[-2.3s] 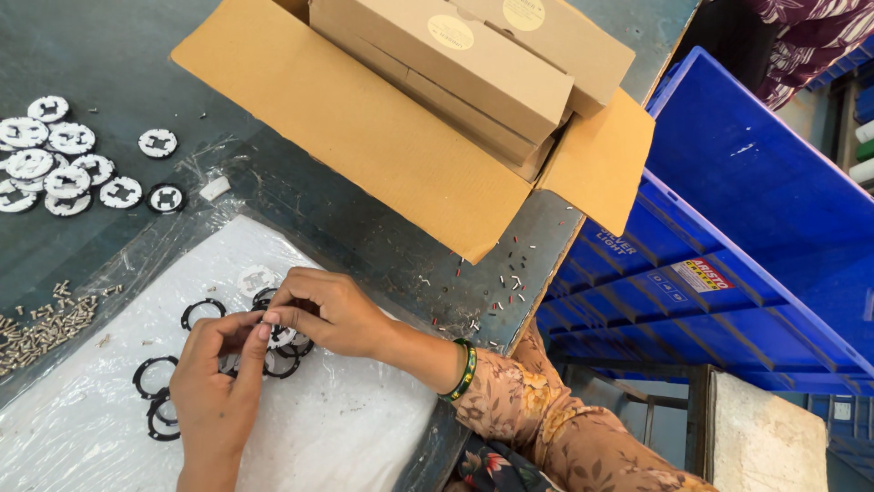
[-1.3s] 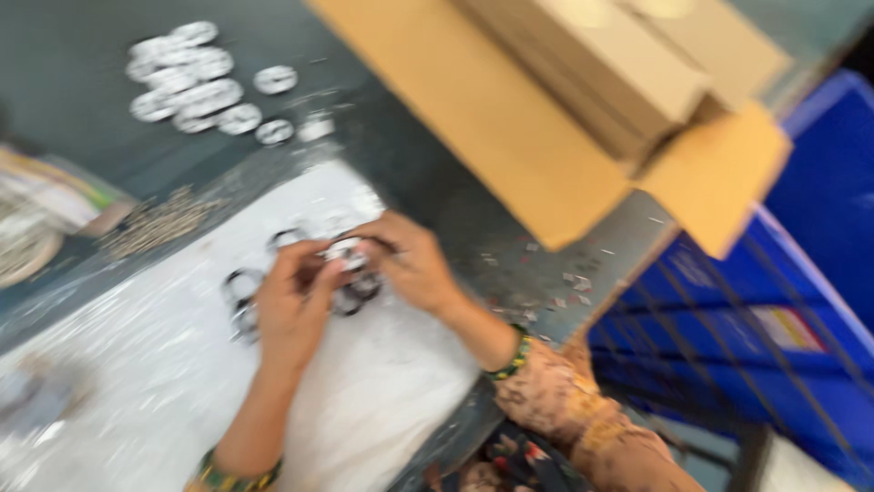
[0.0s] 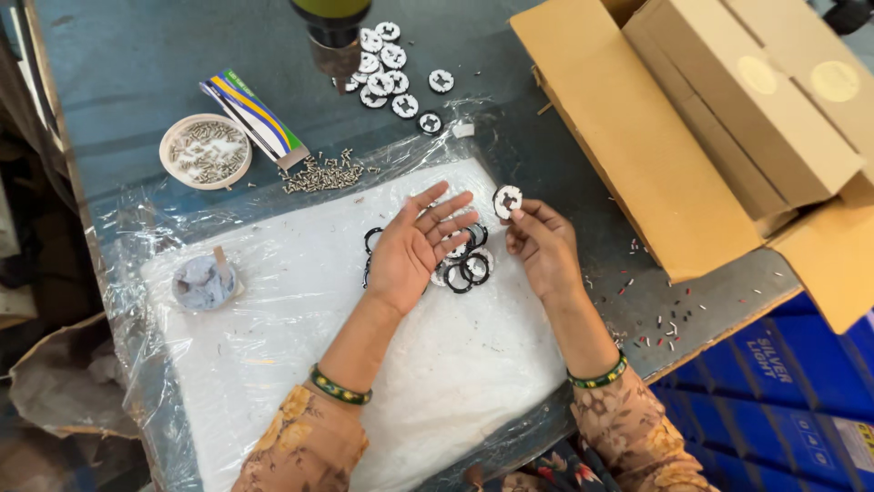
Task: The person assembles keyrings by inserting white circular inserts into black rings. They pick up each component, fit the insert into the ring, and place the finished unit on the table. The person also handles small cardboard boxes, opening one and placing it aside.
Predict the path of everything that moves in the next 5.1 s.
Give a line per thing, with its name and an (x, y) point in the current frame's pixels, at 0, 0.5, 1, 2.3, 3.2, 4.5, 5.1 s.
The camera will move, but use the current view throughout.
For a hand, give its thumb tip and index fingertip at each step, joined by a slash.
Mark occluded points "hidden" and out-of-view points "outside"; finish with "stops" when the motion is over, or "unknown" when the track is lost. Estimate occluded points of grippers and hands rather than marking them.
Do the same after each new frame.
white insert in black ring: (507, 202) (446, 113) stops
white circular insert: hidden hidden hidden (434, 204) (480, 220) (483, 213) (478, 219)
left hand: (409, 200)/(447, 189) (445, 212)/(445, 215) (421, 202)/(412, 199) (428, 197)/(430, 192) (473, 249)/(475, 234) (452, 217)/(458, 188) (449, 217)/(454, 188)
right hand: (515, 214)/(509, 210) (483, 171)/(484, 158) (502, 203)/(502, 195) (489, 218)/(492, 200) (484, 219)/(485, 215) (474, 236)/(478, 192) (470, 243)/(476, 193)

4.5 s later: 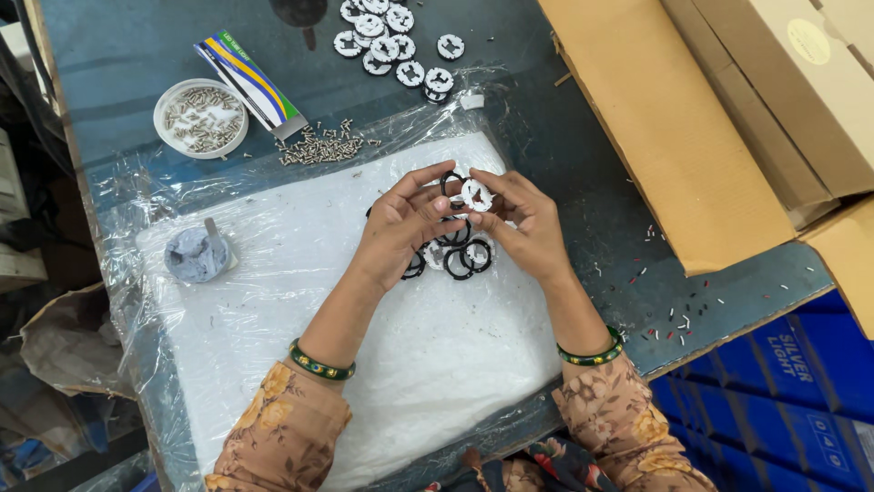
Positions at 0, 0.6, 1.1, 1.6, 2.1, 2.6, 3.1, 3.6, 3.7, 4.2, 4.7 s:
white circular insert: (477, 194) (471, 199) (473, 199) (475, 199) (465, 201) (465, 207) (467, 203) (467, 207) stops
black plastic ring: (455, 191) (450, 191) (446, 189) (456, 195) (457, 202) (462, 205) stops
left hand: (442, 199)/(450, 167) (439, 198)/(446, 167) (434, 197)/(440, 164) (446, 206)/(452, 172) (448, 210)/(455, 175) (448, 209)/(462, 178) (453, 213)/(463, 180) stops
right hand: (467, 218)/(471, 171) (463, 225)/(469, 172) (465, 222)/(471, 176) (465, 223)/(473, 173) (457, 222)/(464, 173) (455, 229)/(466, 182) (459, 224)/(469, 182) (457, 228)/(469, 187) (456, 227)/(470, 187) (457, 223)/(474, 189) (452, 227)/(475, 194)

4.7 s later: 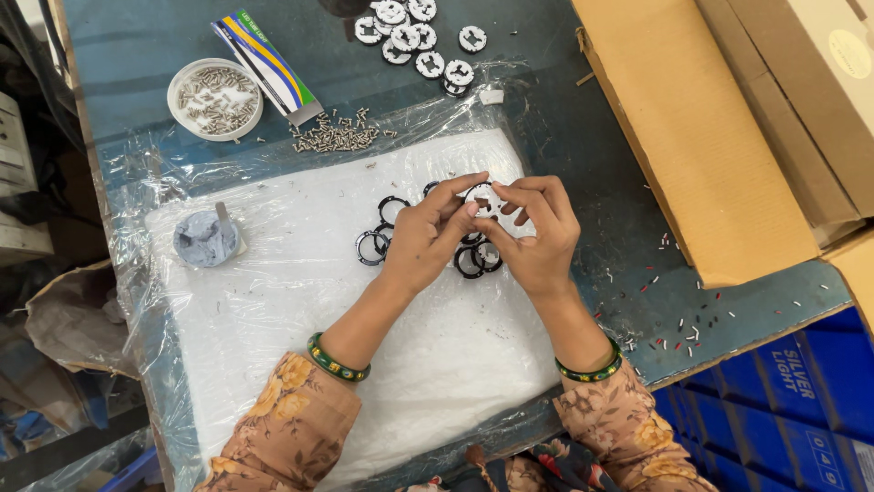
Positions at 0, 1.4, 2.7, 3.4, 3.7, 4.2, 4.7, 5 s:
white circular insert: (483, 202) (488, 192) (476, 211) (472, 209) (471, 206) (483, 153) (466, 99) (466, 99)
black plastic ring: (482, 200) (488, 191) (478, 208) (473, 206) (471, 204) (483, 153) (466, 101) (466, 101)
left hand: (476, 207)/(483, 175) (483, 210)/(478, 178) (480, 205)/(478, 200) (482, 214)/(475, 207) (471, 209)/(463, 207) (444, 171)/(438, 160) (449, 189)/(435, 159) (448, 198)/(442, 176)
right hand: (470, 219)/(496, 186) (498, 193)/(497, 190) (502, 203)/(500, 201) (492, 213)/(493, 207) (479, 211)/(481, 206) (504, 158)/(502, 146) (496, 175)/(495, 162) (483, 213)/(476, 178)

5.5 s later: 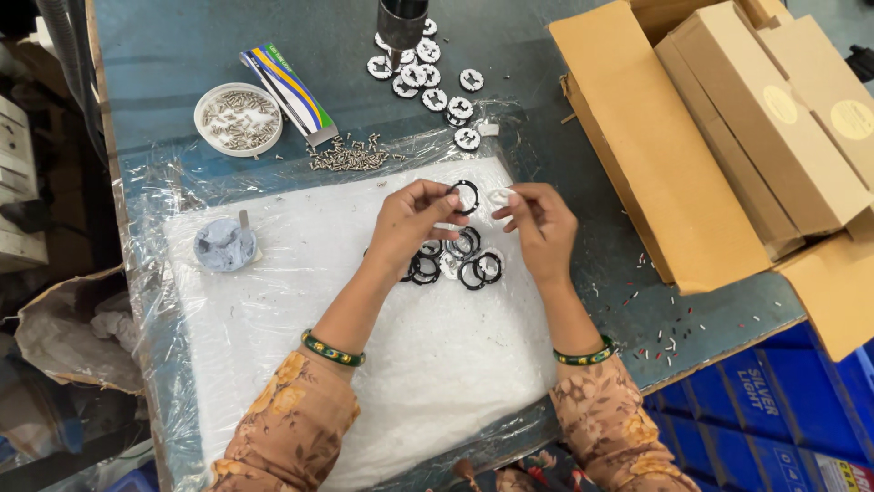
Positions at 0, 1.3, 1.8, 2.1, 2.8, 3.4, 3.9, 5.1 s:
white circular insert: (500, 200) (485, 203) (478, 211) (479, 213) (473, 207) (472, 227) (475, 213) (477, 212)
black plastic ring: (464, 197) (467, 197) (471, 212) (474, 212) (471, 207) (473, 225) (475, 211) (478, 211)
left hand: (451, 198)/(455, 197) (452, 203)/(471, 175) (452, 203)/(478, 193) (455, 207)/(480, 194) (466, 212)/(475, 199) (469, 226)/(474, 208) (472, 223)/(471, 197) (468, 214)/(469, 199)
right hand: (512, 195)/(510, 193) (480, 222)/(490, 199) (472, 232)/(477, 220) (471, 234)/(477, 221) (474, 223)/(472, 217) (483, 221)/(488, 223) (489, 211)/(488, 216) (488, 217)/(486, 208)

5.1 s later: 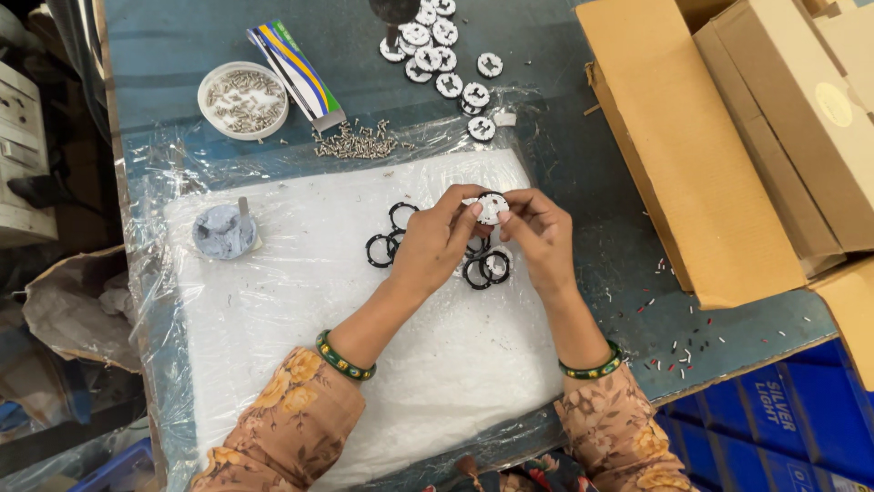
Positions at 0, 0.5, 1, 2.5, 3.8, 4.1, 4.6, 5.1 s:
white circular insert: (490, 208) (518, 236) (508, 192) (466, 108) stops
black plastic ring: (492, 206) (520, 234) (508, 191) (466, 109) stops
black plastic ring: hidden hidden hidden (443, 168) (465, 168) (457, 164) stops
white circular insert: hidden hidden hidden (471, 240) (506, 173) (495, 193) (496, 198) (485, 205)
left hand: (481, 208)/(484, 193) (513, 233)/(511, 207) (479, 197)/(477, 176) (443, 163)/(437, 158) (446, 150)/(456, 165) (439, 145)/(453, 151) (436, 145)/(449, 152) (438, 148)/(457, 135)
right hand: (503, 213)/(501, 203) (529, 226)/(530, 224) (490, 190)/(498, 193) (472, 254)/(474, 231) (519, 178)/(517, 158) (516, 200)/(505, 191) (533, 204)/(518, 183) (502, 217)/(481, 194)

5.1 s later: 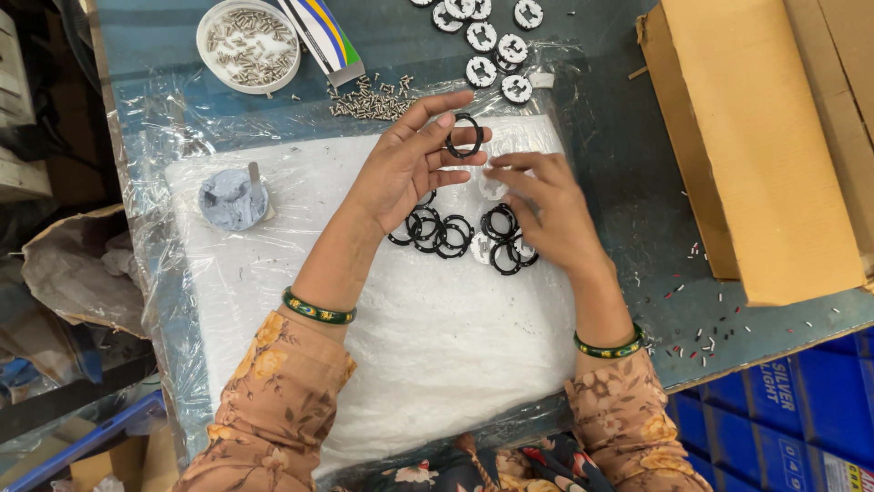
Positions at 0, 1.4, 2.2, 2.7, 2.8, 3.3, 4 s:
black plastic ring: (463, 135) (490, 149) (497, 187) (498, 190) (497, 190) (497, 173) (505, 176)
white circular insert: (494, 184) (537, 171) (501, 189) (500, 194) (500, 194) (497, 174) (505, 180)
left hand: (446, 117)/(468, 101) (469, 162)/(500, 113) (480, 180)/(507, 164) (483, 192)/(504, 169) (486, 192)/(508, 168) (494, 176)/(505, 153) (493, 179)/(507, 163)
right hand: (512, 200)/(491, 172) (518, 189)/(542, 146) (487, 214)/(513, 170) (484, 215)/(508, 175) (485, 211)/(507, 174) (489, 187)/(506, 157) (509, 173)/(522, 172)

